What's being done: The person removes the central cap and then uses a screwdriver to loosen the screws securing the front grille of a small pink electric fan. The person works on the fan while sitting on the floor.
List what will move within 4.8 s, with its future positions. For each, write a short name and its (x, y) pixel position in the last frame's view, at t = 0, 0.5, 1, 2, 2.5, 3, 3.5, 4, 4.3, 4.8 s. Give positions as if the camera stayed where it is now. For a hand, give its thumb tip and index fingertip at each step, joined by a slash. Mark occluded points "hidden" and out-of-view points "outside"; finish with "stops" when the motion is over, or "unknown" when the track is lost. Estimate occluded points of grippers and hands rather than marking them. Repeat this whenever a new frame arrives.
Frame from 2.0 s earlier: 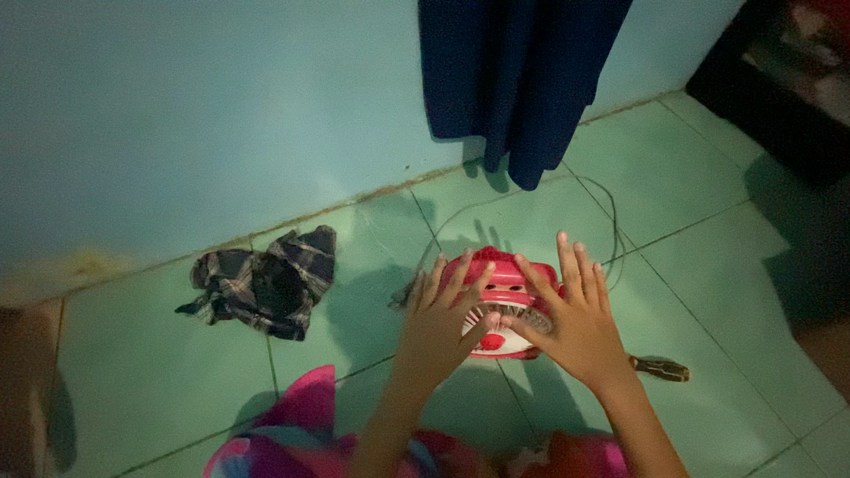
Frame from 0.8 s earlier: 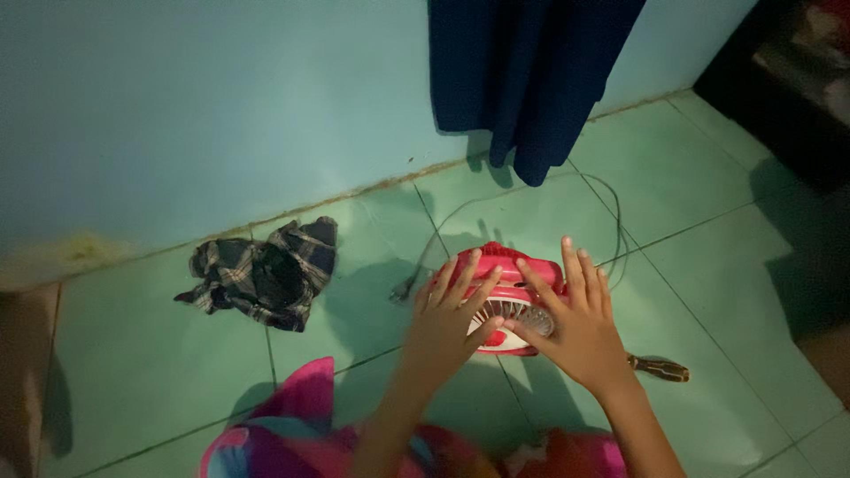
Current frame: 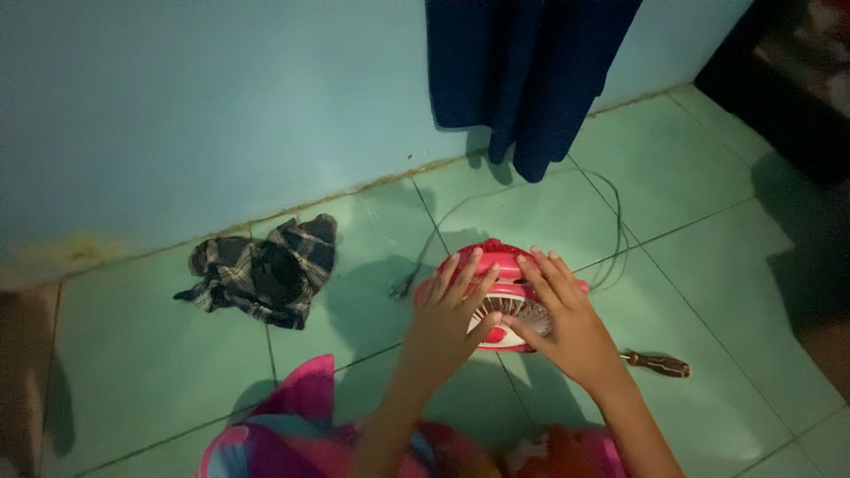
pink car-shaped electric fan: (498, 293) (498, 293) (498, 293) (498, 293) (498, 293) (498, 293) (498, 293) (498, 293) (497, 302) (501, 318)
grey power cord with plug: (401, 288) (401, 288) (401, 288) (419, 274) (421, 256) (434, 256) (389, 233) (467, 255) stops
left hand: (499, 317)/(493, 269) (486, 295)/(483, 260) (489, 286)/(489, 257) (419, 286)/(418, 275) (433, 250)/(433, 248) (442, 232)/(452, 244) (390, 206)/(381, 199) (443, 239)/(436, 227) (408, 288)/(422, 284) (435, 317)/(421, 301)
right hand: (503, 322)/(521, 259) (524, 301)/(529, 256) (596, 283)/(590, 270) (578, 311)/(575, 296) (609, 291)/(622, 287) (620, 270)/(617, 265) (616, 308)/(605, 305) (605, 311)/(607, 304) (580, 339)/(578, 317) (571, 337)/(565, 331)

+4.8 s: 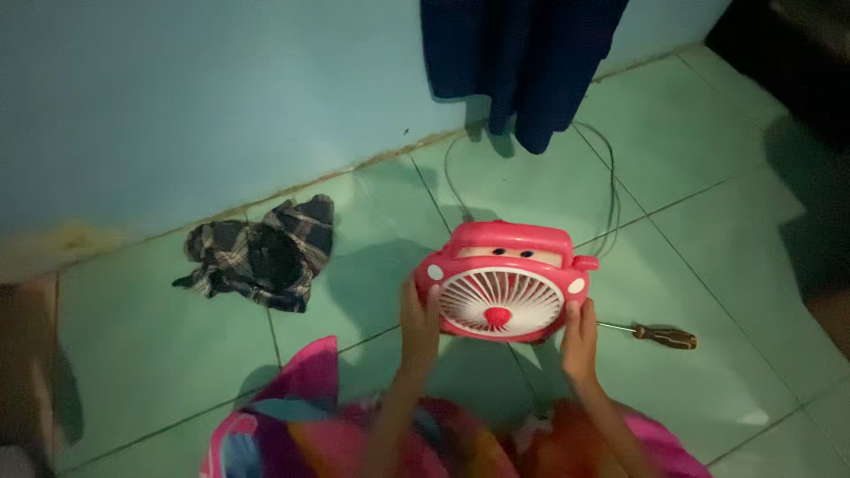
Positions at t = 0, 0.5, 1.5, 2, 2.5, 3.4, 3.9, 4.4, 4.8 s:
pink car-shaped electric fan: (502, 285) (509, 312) (502, 308) (508, 318) (508, 312) (506, 316) (504, 313) (507, 313) (511, 321)
left hand: (434, 286)/(421, 270) (442, 304)/(429, 298) (446, 317)/(426, 301) (449, 303)/(438, 284) (461, 317)/(443, 285) (486, 307)/(483, 270) (501, 365)/(473, 325) (487, 350)/(471, 315) (460, 303)/(447, 274)
right hand: (575, 303)/(568, 297) (584, 310)/(573, 327) (491, 314)/(523, 314) (494, 330)/(519, 317) (501, 324)/(526, 305) (496, 330)/(514, 314) (492, 319)/(523, 302) (498, 320)/(523, 318) (491, 334)/(513, 319)

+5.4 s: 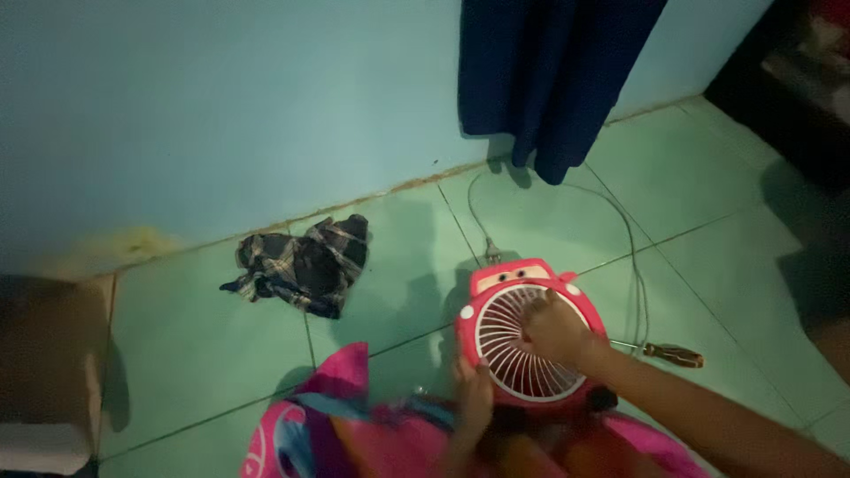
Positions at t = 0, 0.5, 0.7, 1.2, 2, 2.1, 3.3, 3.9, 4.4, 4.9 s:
left hand: (483, 360)/(463, 336) (482, 367)/(445, 361) (469, 327)/(456, 310) (484, 351)/(450, 330) (465, 314)/(453, 301) (468, 304)/(457, 290) (485, 357)/(461, 341) (471, 324)/(447, 306) (488, 363)/(463, 335) (474, 333)/(454, 315)
right hand: (515, 349)/(539, 334) (518, 340)/(540, 320) (515, 341)/(534, 323) (518, 330)/(539, 313) (513, 336)/(528, 323) (509, 345)/(522, 321) (516, 338)/(533, 319) (519, 341)/(526, 317) (517, 342)/(536, 324) (507, 349)/(538, 335)

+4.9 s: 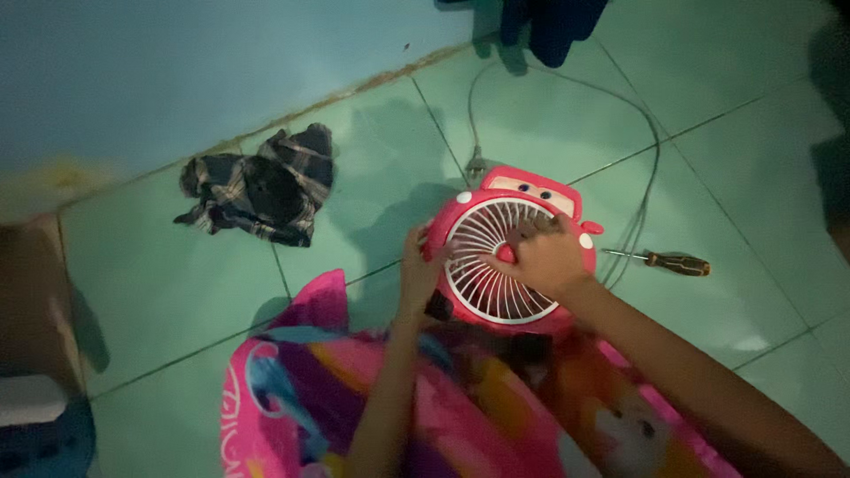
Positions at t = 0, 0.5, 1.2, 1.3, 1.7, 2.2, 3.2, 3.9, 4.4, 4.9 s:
left hand: (454, 245)/(432, 225) (469, 289)/(428, 268) (449, 266)/(420, 244) (445, 257)/(424, 237) (439, 250)/(423, 228) (443, 270)/(421, 249) (471, 300)/(424, 289) (447, 276)/(421, 258) (450, 271)/(422, 241) (448, 268)/(422, 243)
right hand: (487, 261)/(522, 244) (504, 264)/(513, 236) (495, 255)/(518, 236) (495, 252)/(519, 240) (500, 269)/(507, 235) (494, 244)/(519, 240) (491, 240)/(516, 235) (491, 240)/(514, 235) (493, 260)/(513, 240) (491, 261)/(522, 235)

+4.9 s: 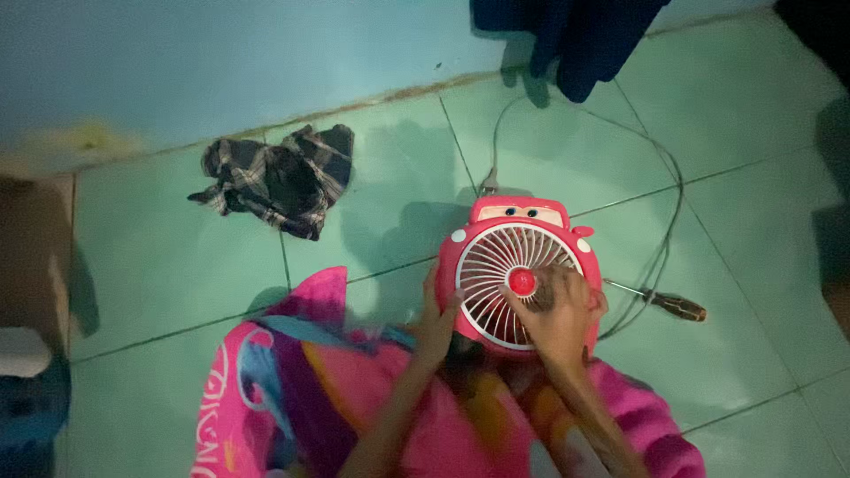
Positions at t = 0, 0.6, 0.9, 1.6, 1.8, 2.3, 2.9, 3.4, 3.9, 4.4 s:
left hand: (459, 293)/(435, 265) (460, 291)/(439, 262) (460, 289)/(439, 260) (457, 291)/(441, 259) (456, 284)/(442, 253) (504, 273)/(502, 234) (516, 286)/(496, 247) (492, 274)/(481, 232) (495, 281)/(490, 242) (497, 282)/(488, 246)
right hand: (504, 293)/(537, 272) (510, 291)/(536, 276) (511, 289)/(541, 279) (512, 291)/(534, 275) (512, 290)/(534, 276) (513, 296)/(533, 272) (516, 297)/(541, 275) (498, 281)/(539, 263) (503, 281)/(533, 254) (505, 282)/(529, 253)

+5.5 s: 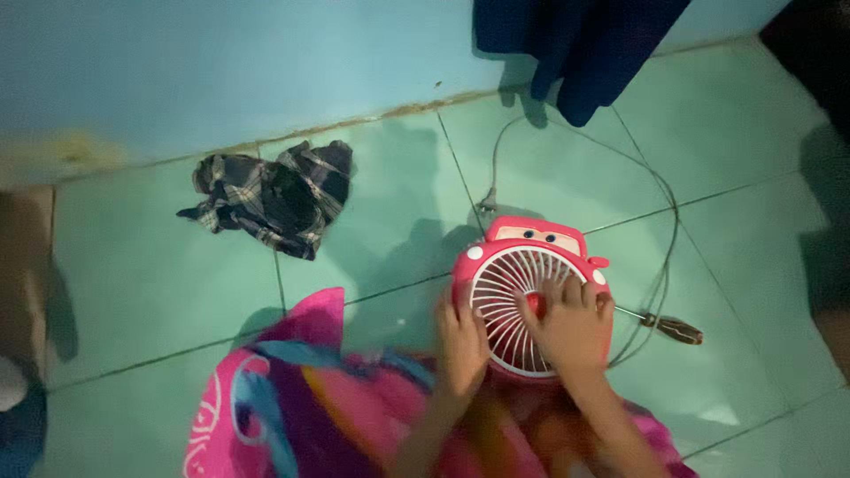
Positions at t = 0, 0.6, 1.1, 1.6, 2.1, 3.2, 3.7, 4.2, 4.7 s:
left hand: (476, 313)/(462, 280) (474, 309)/(469, 281) (475, 305)/(476, 276) (472, 317)/(482, 282) (479, 312)/(474, 305) (494, 323)/(483, 309) (496, 331)/(486, 303) (498, 333)/(487, 315) (497, 324)/(478, 300)
right hand: (521, 300)/(552, 286) (524, 312)/(552, 317) (527, 317)/(550, 314) (575, 334)/(607, 311) (572, 356)/(594, 326) (527, 325)/(547, 300) (527, 327)/(543, 305) stops

